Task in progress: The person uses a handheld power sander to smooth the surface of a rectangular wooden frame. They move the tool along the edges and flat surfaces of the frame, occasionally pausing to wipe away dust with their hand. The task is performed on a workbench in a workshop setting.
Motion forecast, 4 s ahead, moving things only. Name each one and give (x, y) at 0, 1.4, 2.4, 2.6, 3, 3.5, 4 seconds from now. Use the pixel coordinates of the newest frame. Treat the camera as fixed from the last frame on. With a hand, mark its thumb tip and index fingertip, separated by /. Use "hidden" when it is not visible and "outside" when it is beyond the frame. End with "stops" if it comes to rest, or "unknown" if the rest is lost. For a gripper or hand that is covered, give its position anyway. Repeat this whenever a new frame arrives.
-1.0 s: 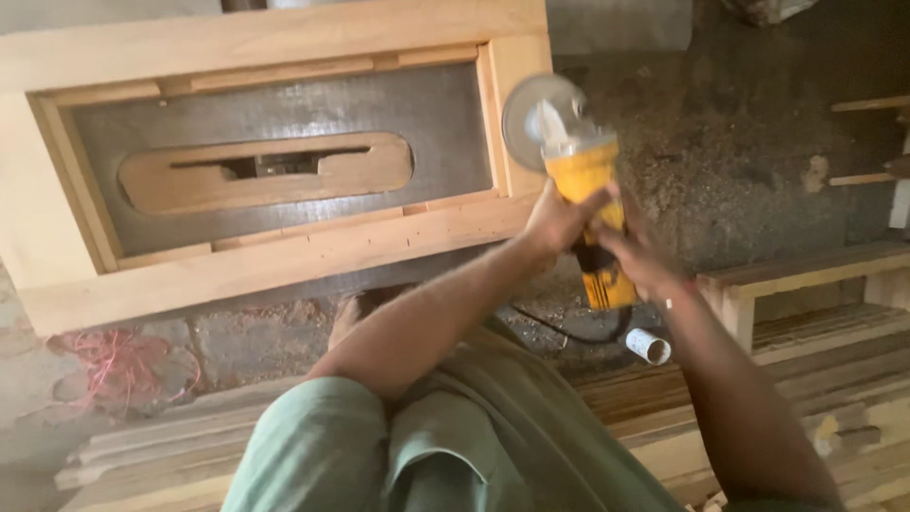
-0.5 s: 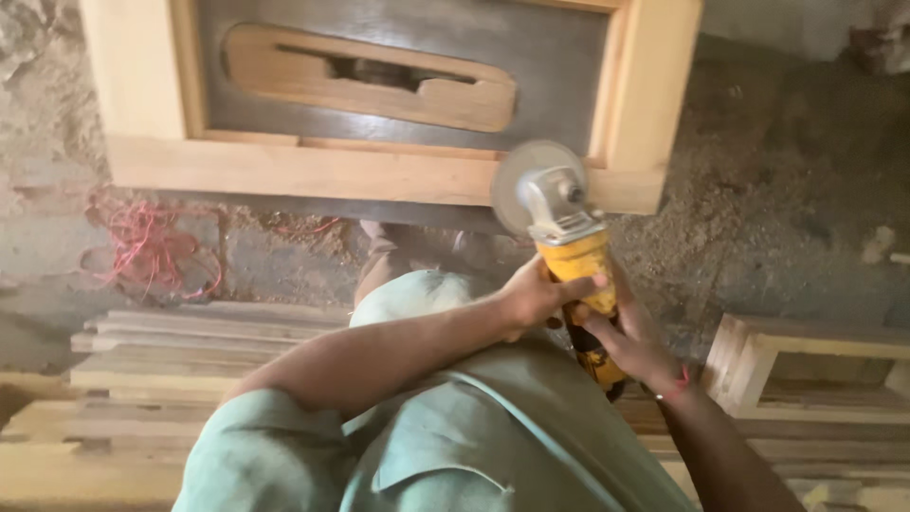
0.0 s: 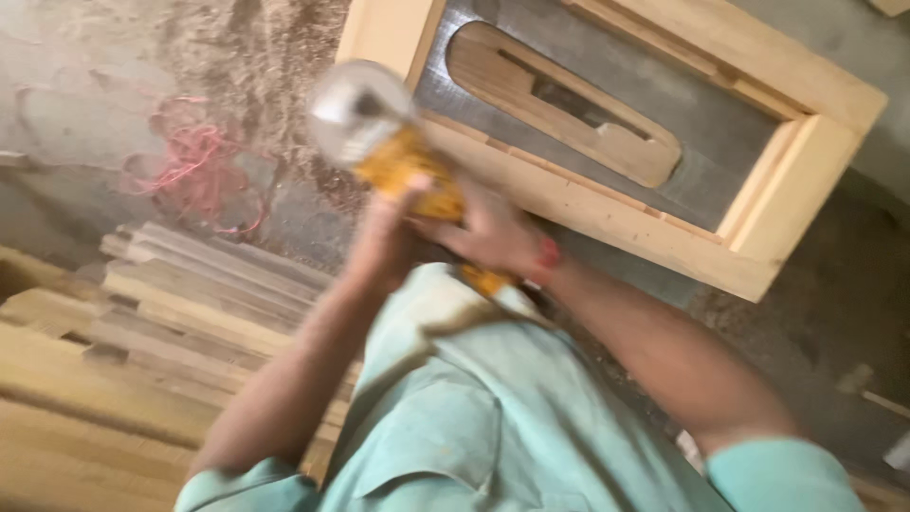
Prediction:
yellow handheld disc sander: (405, 171) outside outside outside outside outside outside
rectangular wooden frame: (597, 121) (590, 96) outside outside outside outside outside
left hand: (414, 186)/(430, 175) (604, 245)/(637, 171) outside outside outside outside (866, 169)/(882, 168)
right hand: (414, 226)/(429, 161) outside outside outside outside outside outside

